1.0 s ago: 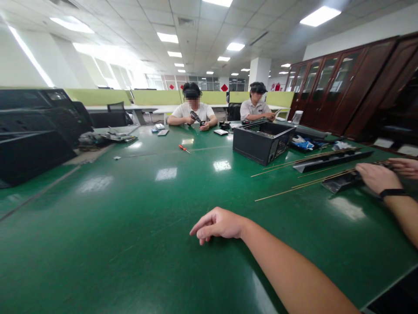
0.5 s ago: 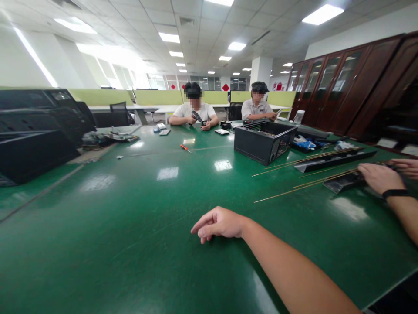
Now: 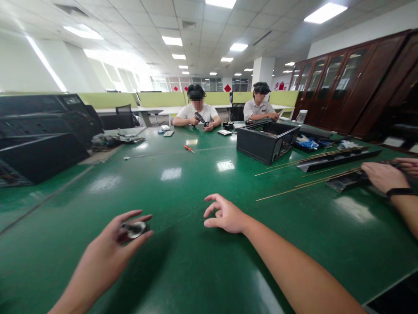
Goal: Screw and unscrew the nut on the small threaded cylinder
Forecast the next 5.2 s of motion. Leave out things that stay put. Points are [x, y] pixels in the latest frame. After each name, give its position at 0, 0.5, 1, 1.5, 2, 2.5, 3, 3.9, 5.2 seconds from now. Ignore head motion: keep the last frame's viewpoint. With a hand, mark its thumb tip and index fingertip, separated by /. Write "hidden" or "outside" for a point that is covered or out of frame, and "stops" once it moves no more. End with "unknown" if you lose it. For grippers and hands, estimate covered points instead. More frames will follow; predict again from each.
small metal cylinder with threaded shaft: [134, 229] [200, 213] [200, 216] [201, 217] [200, 216] [199, 216] [198, 216] [197, 214] [194, 212]
small dark ribbed nut: hidden [212, 209] [214, 212] [215, 213] [214, 212] [214, 212] [214, 212] [216, 210] [220, 207]
left hand: [152, 233]/[143, 216] [205, 218]/[205, 204] [205, 219]/[206, 211] [205, 220]/[207, 212] [204, 220]/[205, 211] [203, 219]/[204, 211] [202, 219]/[202, 211] [200, 217]/[200, 208] [197, 215]/[197, 207]
right hand: [205, 226]/[204, 203] [216, 218]/[207, 205] [210, 216]/[207, 215] [210, 219]/[209, 218] [210, 218]/[209, 217] [210, 217]/[209, 216] [210, 217]/[209, 216] [212, 215]/[211, 213] [215, 212]/[214, 211]

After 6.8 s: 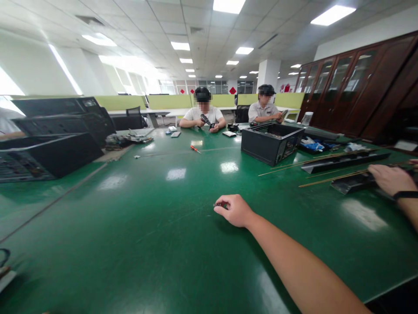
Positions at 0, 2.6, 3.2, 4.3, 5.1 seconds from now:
small metal cylinder with threaded shaft: hidden [166, 216] [202, 213] [205, 214] [205, 215]
right hand: [214, 209]/[213, 208] [221, 208]/[217, 197] [219, 217]/[213, 207] [215, 219]/[211, 211] [215, 218]/[212, 214]

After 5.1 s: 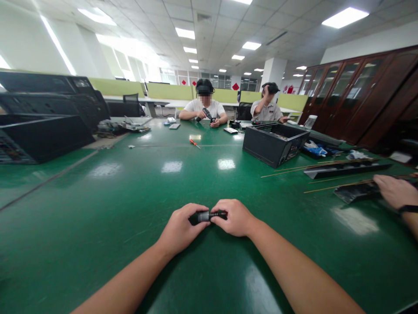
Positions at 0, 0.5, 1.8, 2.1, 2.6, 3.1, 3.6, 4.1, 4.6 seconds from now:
small metal cylinder with threaded shaft: [203, 216] [203, 216] [202, 214] [201, 214] [201, 212] [199, 211] stops
small dark ribbed nut: [219, 214] [219, 213] [220, 212] [220, 211] [222, 209] [224, 207] stops
left hand: [208, 221]/[208, 212] [207, 221]/[207, 211] [206, 219]/[206, 210] [205, 218]/[205, 209] [204, 218]/[204, 208] [203, 216]/[202, 206] stops
right hand: [213, 220]/[210, 216] [214, 219]/[212, 216] [216, 217]/[214, 214] [216, 216]/[214, 213] [217, 214]/[216, 211] [218, 212]/[218, 210] stops

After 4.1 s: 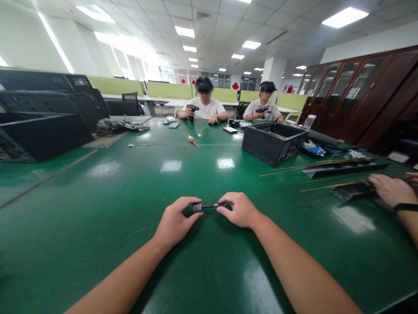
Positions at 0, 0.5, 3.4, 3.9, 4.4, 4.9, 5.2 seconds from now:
small metal cylinder with threaded shaft: hidden hidden hidden hidden [149, 212] [200, 207] [201, 210]
right hand: [218, 209]/[218, 206] [219, 209]/[219, 207] [213, 212]/[208, 205] [213, 213]/[207, 206] [224, 195]/[221, 188] [216, 216]/[211, 203] [214, 214]/[210, 207]

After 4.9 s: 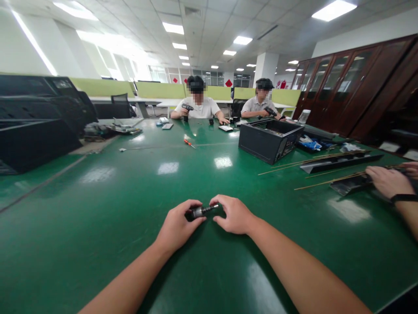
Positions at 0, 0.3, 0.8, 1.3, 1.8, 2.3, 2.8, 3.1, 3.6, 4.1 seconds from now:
small metal cylinder with threaded shaft: [198, 212] [200, 215] [201, 216] [200, 216] [200, 216] [199, 215] [198, 213] [197, 212] [195, 210] [187, 204]
small dark ribbed nut: [211, 208] [215, 211] [216, 212] [216, 213] [216, 213] [216, 212] [218, 209] [219, 207] [220, 206] [222, 202]
left hand: [203, 218]/[202, 206] [205, 220]/[206, 210] [207, 220]/[206, 212] [206, 220]/[206, 212] [205, 220]/[206, 212] [205, 219]/[204, 211] [203, 218]/[203, 208] [202, 216]/[202, 207] [198, 213]/[198, 205] [196, 206]/[189, 198]
right hand: [216, 220]/[209, 207] [213, 218]/[208, 211] [211, 220]/[207, 214] [211, 219]/[208, 215] [211, 219]/[208, 215] [212, 217]/[211, 214] [214, 214]/[213, 212] [215, 213]/[213, 210] [216, 211]/[215, 208] [218, 206]/[217, 204]

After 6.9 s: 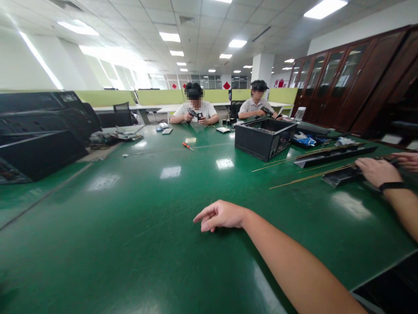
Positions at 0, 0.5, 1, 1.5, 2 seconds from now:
right hand: [201, 233]/[193, 223] [201, 233]/[193, 222] [211, 212]/[207, 200] [212, 214]/[206, 201] [207, 214]/[204, 210]

